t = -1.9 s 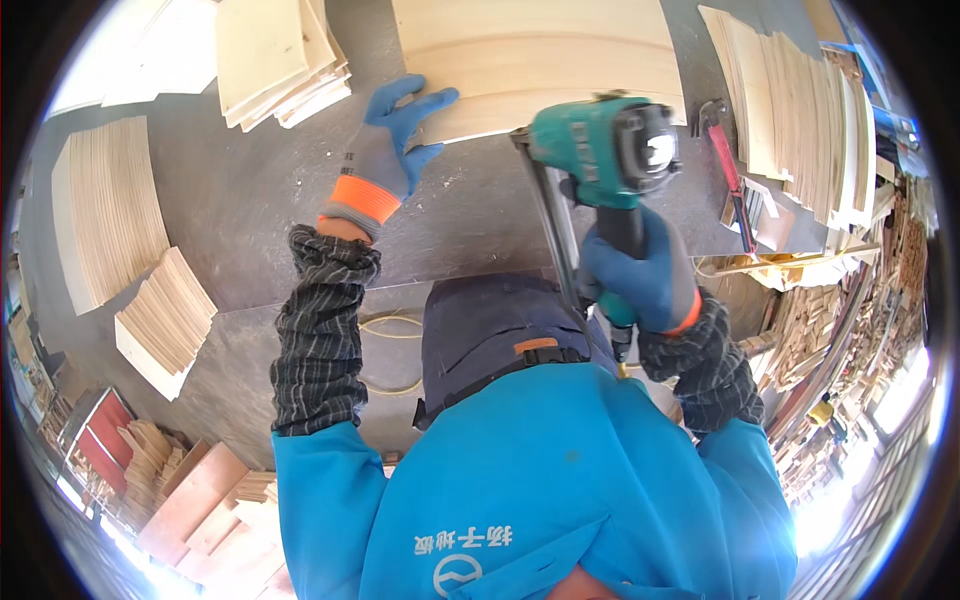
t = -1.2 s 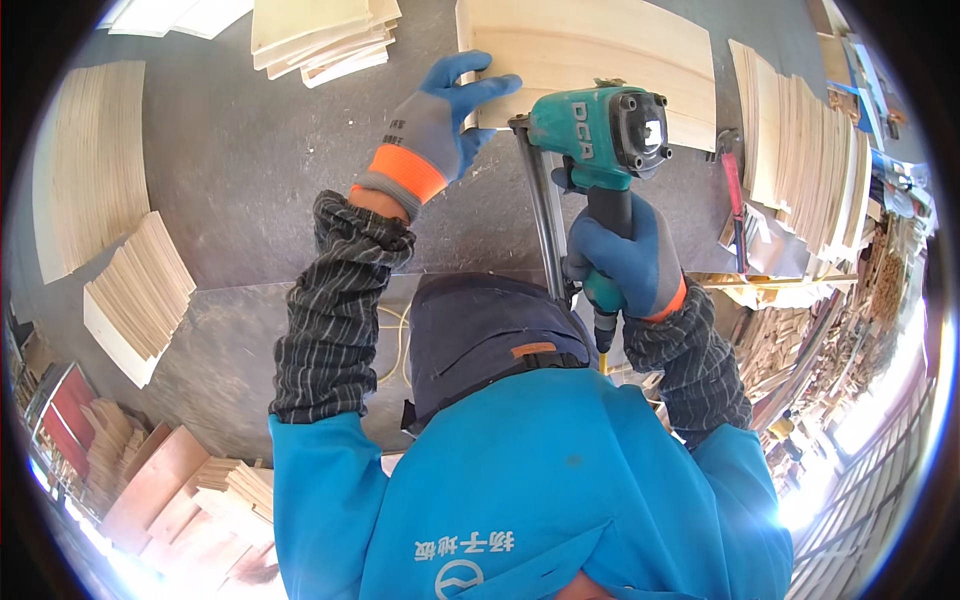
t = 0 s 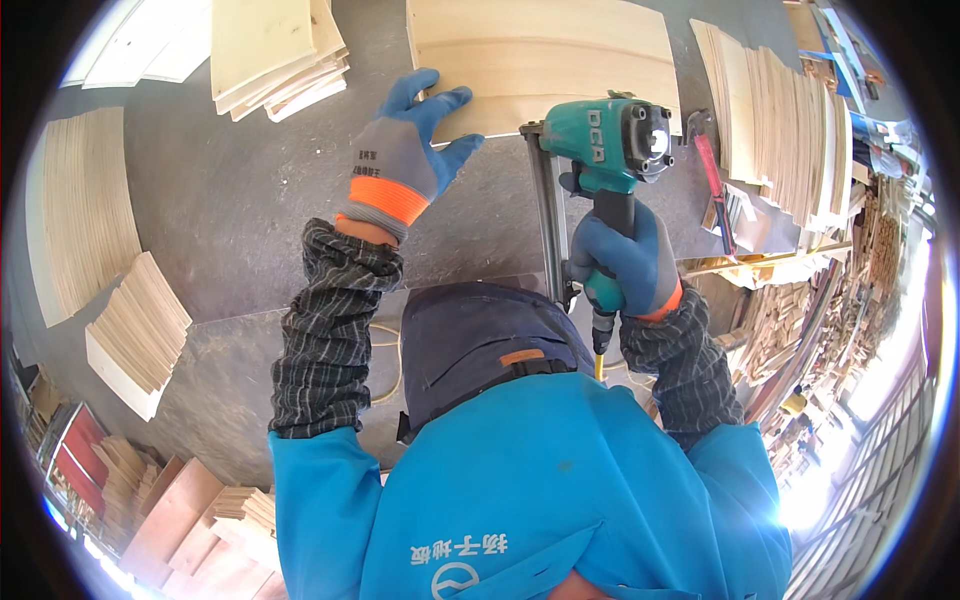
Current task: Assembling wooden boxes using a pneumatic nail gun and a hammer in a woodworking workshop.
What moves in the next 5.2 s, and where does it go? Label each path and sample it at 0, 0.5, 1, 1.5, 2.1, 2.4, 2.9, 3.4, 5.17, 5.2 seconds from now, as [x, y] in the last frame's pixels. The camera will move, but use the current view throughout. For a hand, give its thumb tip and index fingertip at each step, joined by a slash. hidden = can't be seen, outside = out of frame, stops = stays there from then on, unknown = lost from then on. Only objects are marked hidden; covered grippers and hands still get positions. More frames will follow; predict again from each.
teal pneumatic nail gun: [603, 165] [601, 165] [656, 169] [652, 167] [693, 171] [689, 170] [731, 174] [717, 169] [671, 190] [671, 190]
left hand: [473, 139]/[466, 94] [473, 136]/[465, 93] [471, 136]/[464, 93] [471, 137]/[463, 94] [466, 137]/[461, 95] [463, 137]/[461, 95] [462, 136]/[461, 93] [456, 137]/[456, 94] [429, 116]/[406, 91] [428, 114]/[404, 89]
right hand: [593, 232]/[575, 200] [591, 228]/[571, 194] [642, 225]/[621, 187] [639, 224]/[618, 186] [683, 222]/[657, 194] [680, 221]/[655, 187] [714, 225]/[696, 190] [706, 216]/[686, 181] [680, 172]/[692, 158] [676, 154]/[685, 141]

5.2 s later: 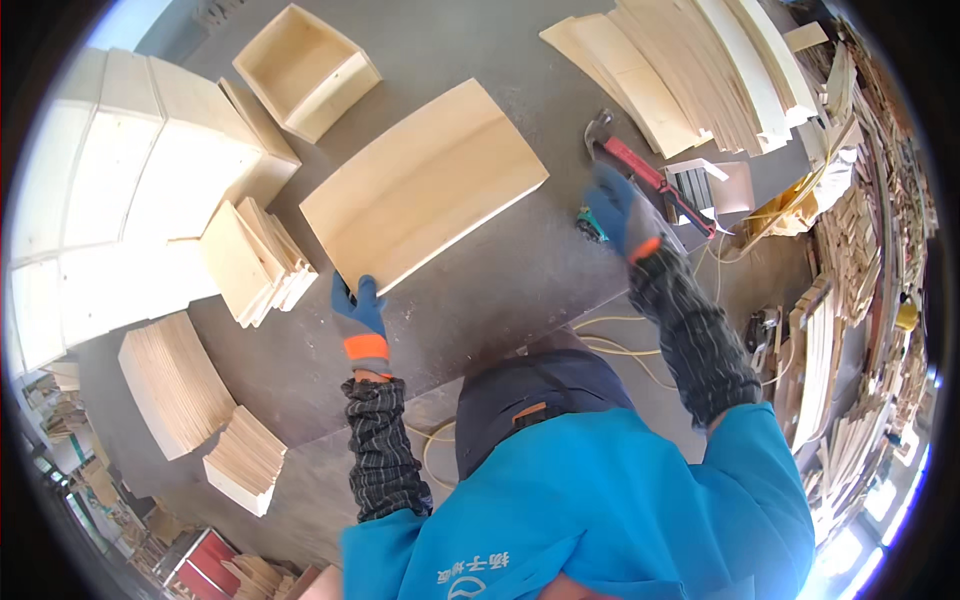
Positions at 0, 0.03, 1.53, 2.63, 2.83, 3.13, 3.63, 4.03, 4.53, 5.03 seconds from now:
teal pneumatic nail gun: [593, 223] [593, 223] [653, 231] [575, 249] [576, 249] [577, 248] [577, 249] [577, 250] [607, 232] [606, 235]
wooden box with flat top panel: [423, 183] [423, 182] [485, 144] [493, 160] stops
left hand: [369, 279]/[352, 264] [368, 278]/[351, 264] [472, 249]/[460, 216] [501, 252]/[497, 227] stops
right hand: [594, 201]/[607, 175] [578, 189]/[589, 165] [654, 267]/[651, 257] [575, 300]/[573, 291] [575, 300]/[572, 290] [575, 301]/[571, 287] [573, 299]/[567, 284] [573, 299]/[564, 283] [606, 279]/[605, 275] [604, 279]/[601, 275]

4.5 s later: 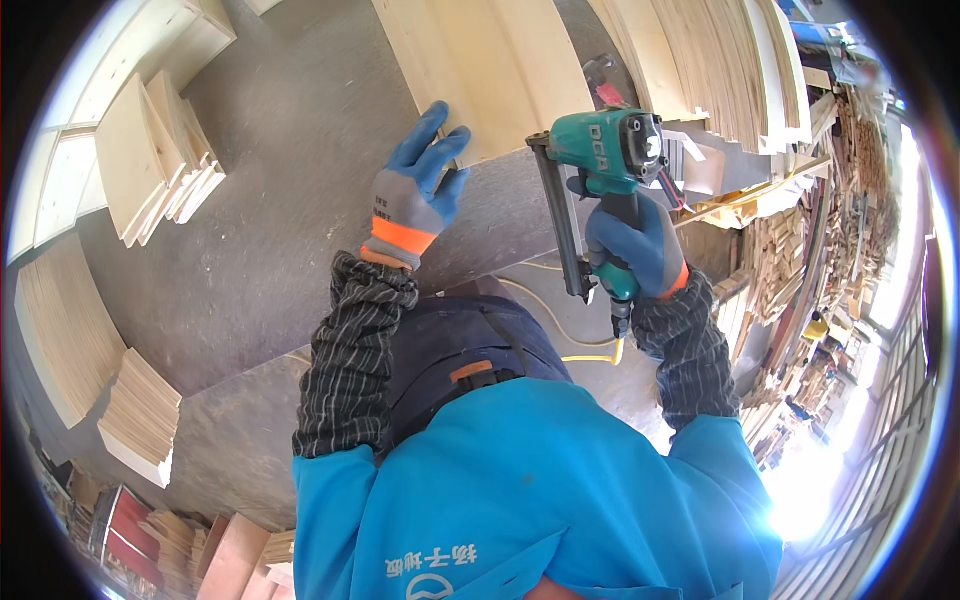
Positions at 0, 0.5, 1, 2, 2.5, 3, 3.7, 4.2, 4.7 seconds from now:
teal pneumatic nail gun: [603, 172] [598, 176] [601, 174] [627, 163] [666, 165] [648, 159] [647, 158] [649, 162] [606, 156]
wooden box with flat top panel: [480, 63] [481, 64] [482, 63] [484, 62] [488, 64] [487, 64] [488, 63] [489, 65] [479, 39]
right hand: [603, 224]/[595, 219] [598, 223]/[587, 218] [603, 220]/[584, 206] [629, 207]/[606, 186] [662, 208]/[640, 191] [649, 200]/[630, 186] [648, 202]/[629, 185] [650, 206]/[631, 191] [609, 185]/[623, 152]

